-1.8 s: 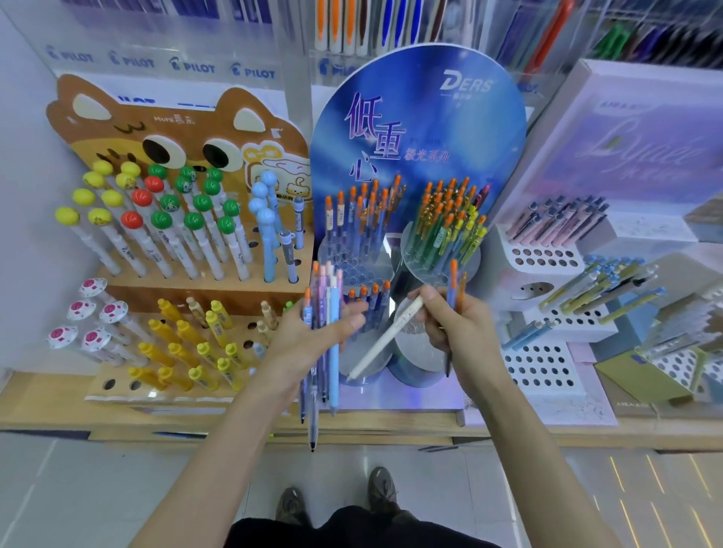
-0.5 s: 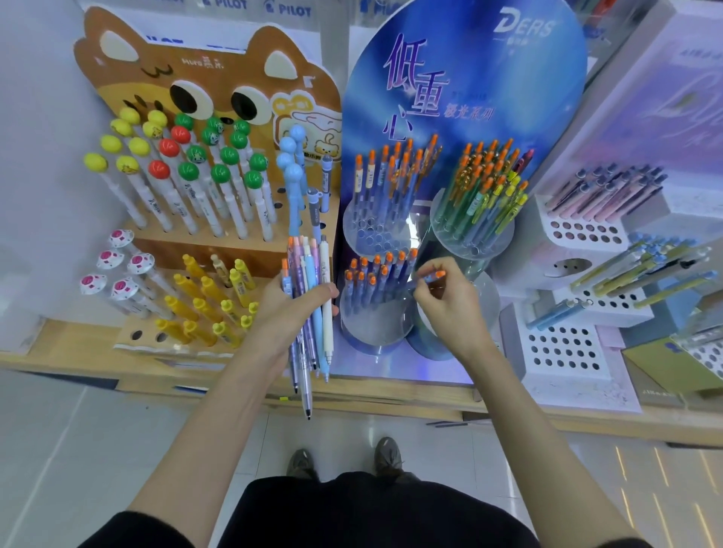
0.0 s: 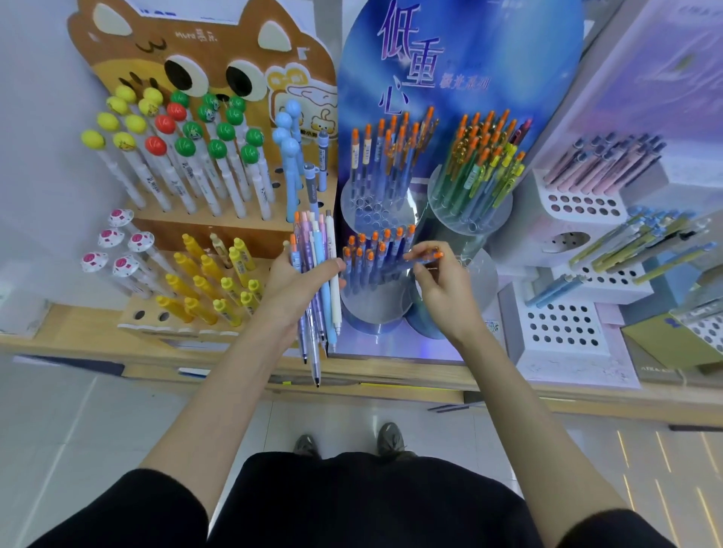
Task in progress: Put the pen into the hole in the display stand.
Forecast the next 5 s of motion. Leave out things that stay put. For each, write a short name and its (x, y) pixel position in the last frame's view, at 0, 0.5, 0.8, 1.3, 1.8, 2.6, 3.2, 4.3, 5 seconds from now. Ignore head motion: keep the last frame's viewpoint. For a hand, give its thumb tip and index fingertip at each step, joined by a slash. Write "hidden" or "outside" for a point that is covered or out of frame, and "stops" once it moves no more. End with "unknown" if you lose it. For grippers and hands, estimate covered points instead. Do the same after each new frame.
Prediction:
bunch of assorted pens: (315, 288) (322, 285) (323, 285) (319, 285) (323, 286) (333, 291) (362, 274) (353, 279) (335, 278)
white pen: (333, 277) (339, 271) (341, 271) (338, 269) (345, 274) (355, 291) (381, 268) (375, 270) (354, 265)
blue pen with orange top: (404, 264) (407, 267) (396, 260) (387, 262) hidden hidden hidden hidden hidden
purple pen with pink top: hidden hidden hidden hidden hidden (406, 201) (471, 238) (434, 255) hidden
left hand: (342, 261)/(330, 250) (347, 256)/(334, 243) (350, 256)/(335, 242) (348, 255)/(332, 240) (358, 260)/(348, 244) (371, 280)/(366, 267) (394, 255)/(386, 242) (388, 259)/(379, 246) (373, 255)/(363, 230)
right hand: (418, 265)/(412, 253) (424, 265)/(420, 253) (402, 253)/(404, 238) (394, 256)/(395, 259) (374, 220)/(372, 223) (462, 143)/(452, 146) (498, 210)/(490, 209) (439, 233)/(446, 224) (367, 212)/(379, 211)

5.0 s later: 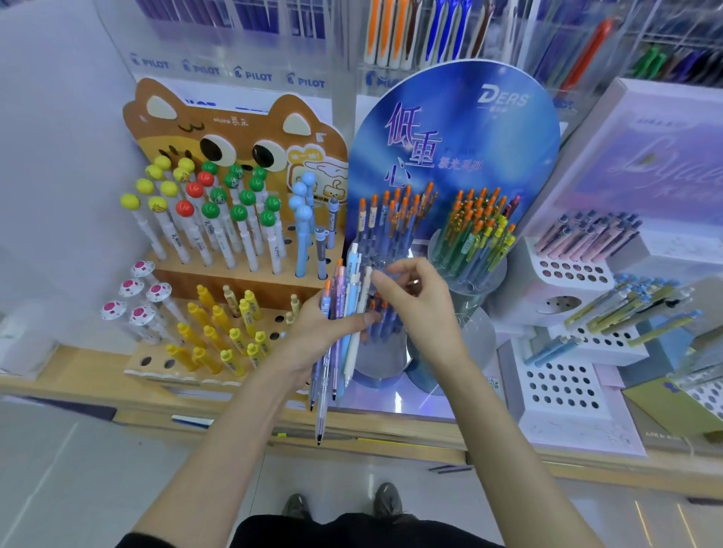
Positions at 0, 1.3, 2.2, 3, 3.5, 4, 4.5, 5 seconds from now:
bunch of assorted pens: (339, 333) (324, 254) (332, 283) (344, 294) (332, 313) (331, 311) (368, 316) (364, 320)
clear white gel pen: hidden hidden hidden (414, 259) (382, 253) (464, 265) (516, 286) (517, 277)
purple pen with pink top: hidden hidden hidden hidden hidden (413, 299) (483, 300) (472, 301)
left hand: (376, 313)/(368, 289) (340, 231)/(338, 228) (341, 247)/(333, 239) (375, 263)/(363, 263) (381, 294)/(375, 268) (355, 285)/(353, 293) (393, 291)/(394, 291) (387, 294)/(391, 288)
right hand: (371, 274)/(383, 273) (348, 260)/(345, 285) (357, 268)/(328, 307) (395, 268)/(389, 263) (350, 261)/(352, 276) (436, 252)/(428, 266) (491, 263)/(494, 277) (489, 262)/(511, 294)

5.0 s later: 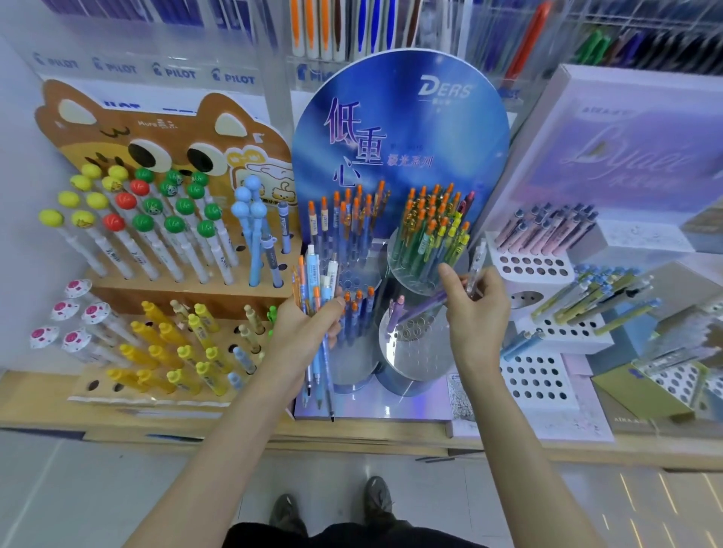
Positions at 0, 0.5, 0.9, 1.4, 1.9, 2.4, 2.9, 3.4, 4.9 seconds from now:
bunch of assorted pens: (317, 330) (320, 328) (320, 331) (300, 321) (279, 326) (274, 338) (265, 348) (260, 346) (268, 320)
clear white gel pen: (472, 277) (428, 290) (426, 295) (349, 319) (372, 338) (393, 330) (392, 326) (387, 324) (326, 311)
purple pen with pink top: (427, 305) (406, 314) (405, 315) (406, 307) stops
blue pen with orange top: hidden hidden hidden (322, 366) (333, 328) (371, 322) (374, 313) (375, 314) hidden
left hand: (341, 302)/(344, 295) (342, 298)/(345, 292) (345, 296)/(348, 299) (312, 261)/(320, 290) (279, 268)/(295, 300) (288, 283)/(296, 304) (282, 292)/(290, 313) (276, 291)/(287, 312) (283, 277)/(293, 283)
right hand: (444, 263)/(466, 295) (409, 300)/(409, 303) (405, 308)/(415, 317) (302, 342)/(317, 341) (332, 337)/(340, 344) (370, 330)/(378, 348) (368, 321)/(376, 342) (368, 322)/(378, 347) (279, 327)/(300, 322)

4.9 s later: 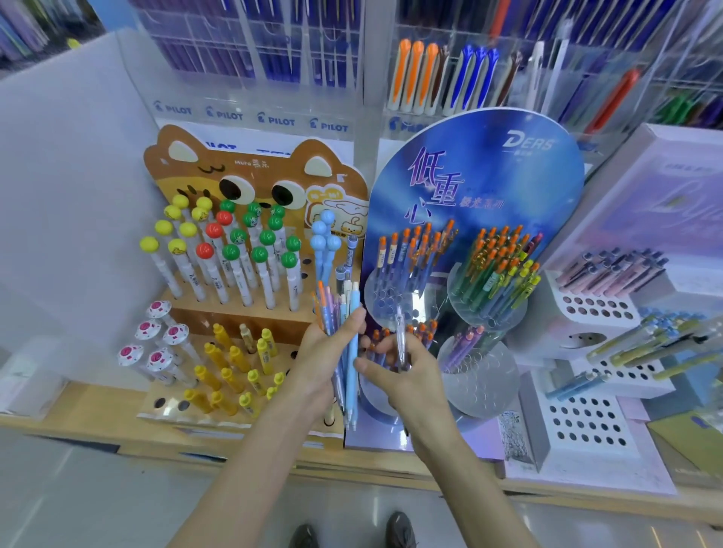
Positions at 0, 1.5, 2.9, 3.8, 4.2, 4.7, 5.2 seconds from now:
bunch of assorted pens: (345, 350) (315, 391) (303, 409) (296, 411) (299, 425) (292, 431) (296, 419)
clear white gel pen: (401, 345) (458, 336) (403, 358) (410, 361) (377, 366) (403, 350) (505, 371)
blue pen with orange top: (330, 333) (418, 360) (381, 360) (382, 358) hidden hidden hidden
purple pen with pink top: hidden (303, 371) (292, 393) (283, 395) (297, 402) (328, 377) (440, 372)
left hand: (363, 310)/(366, 315) (344, 349)/(341, 343) (334, 373)/(334, 366) (326, 371)/(327, 369) (338, 407)/(346, 391) (342, 417)/(340, 407) (341, 395)/(344, 392)
right hand: (354, 358)/(376, 354) (425, 334)/(431, 350) (384, 352)/(391, 357) (383, 366)/(386, 374) (340, 357)/(342, 368) (363, 327)/(361, 349) (473, 326)/(476, 355)

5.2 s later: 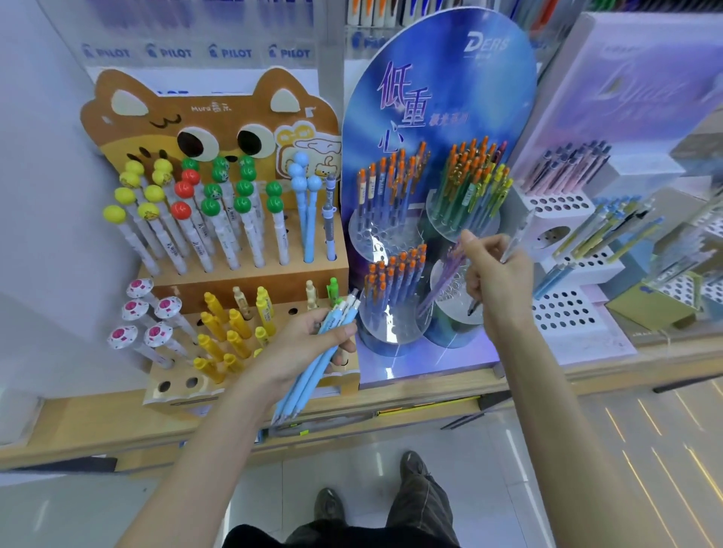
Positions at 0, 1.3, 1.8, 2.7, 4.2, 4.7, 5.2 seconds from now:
bunch of assorted pens: (316, 358) (392, 308) (392, 298) (394, 298) (562, 300) (550, 302) (539, 307)
clear white gel pen: (500, 262) (531, 241) (510, 234) (490, 236) (626, 242) (595, 259) (580, 257)
purple pen with pink top: (443, 280) (487, 255) (481, 249) (467, 259) hidden hidden hidden
light blue pen: hidden hidden hidden hidden (597, 269) (573, 281) (566, 280)
left hand: (355, 325)/(356, 324) (412, 268)/(414, 268) (413, 259)/(413, 261) (409, 251)/(426, 262) (559, 260)/(577, 266) (549, 256)/(560, 267) (527, 275)/(551, 271)
right hand: (465, 231)/(472, 256) (518, 211)/(505, 238) (488, 231)/(486, 228) (476, 238)/(473, 240) (606, 242)/(638, 256) (578, 261)/(599, 270) (567, 265)/(584, 270)

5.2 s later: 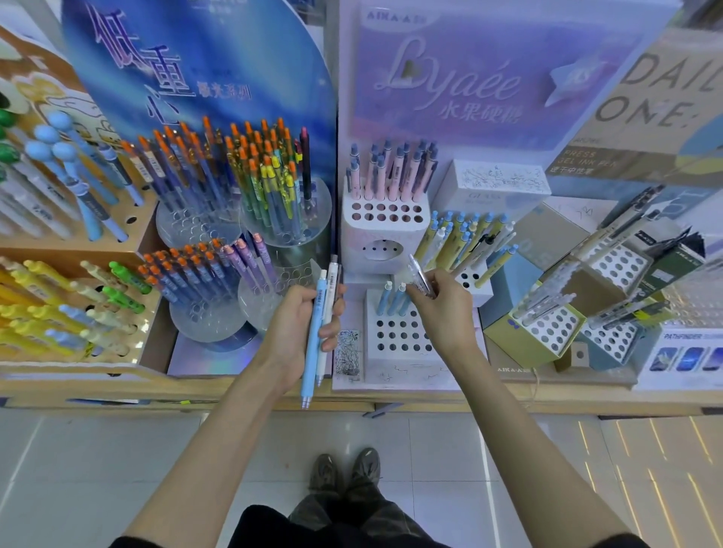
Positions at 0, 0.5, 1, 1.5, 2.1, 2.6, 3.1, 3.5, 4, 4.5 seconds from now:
bunch of assorted pens: (320, 331) (323, 336) (325, 334) (359, 330) (365, 325) (387, 321) (384, 321) (387, 322) (414, 325) (476, 330)
clear white gel pen: (421, 278) (424, 281) (423, 283) (422, 297) (468, 274) (470, 269) (465, 273) (450, 291) (516, 297) (586, 299)
light blue pen: hidden hidden hidden (364, 330) (439, 297) (451, 287) (443, 292) (433, 299) (441, 300) (441, 300)
left hand: (319, 293)/(348, 292) (324, 295)/(354, 295) (329, 294)/(357, 293) (380, 286)/(387, 290) (374, 284)/(389, 289) (388, 279)/(403, 278) (385, 279)/(400, 278) (389, 281)/(404, 278) (419, 285)/(434, 283) (485, 286)/(499, 286)
right hand: (409, 284)/(420, 293) (408, 288)/(421, 289) (412, 294)/(427, 303) (387, 280)/(390, 293) (456, 272)/(445, 282) (455, 273)/(451, 281) (453, 279)/(443, 288) (440, 289)/(446, 304) (504, 304)/(511, 322) (596, 284)/(608, 309)

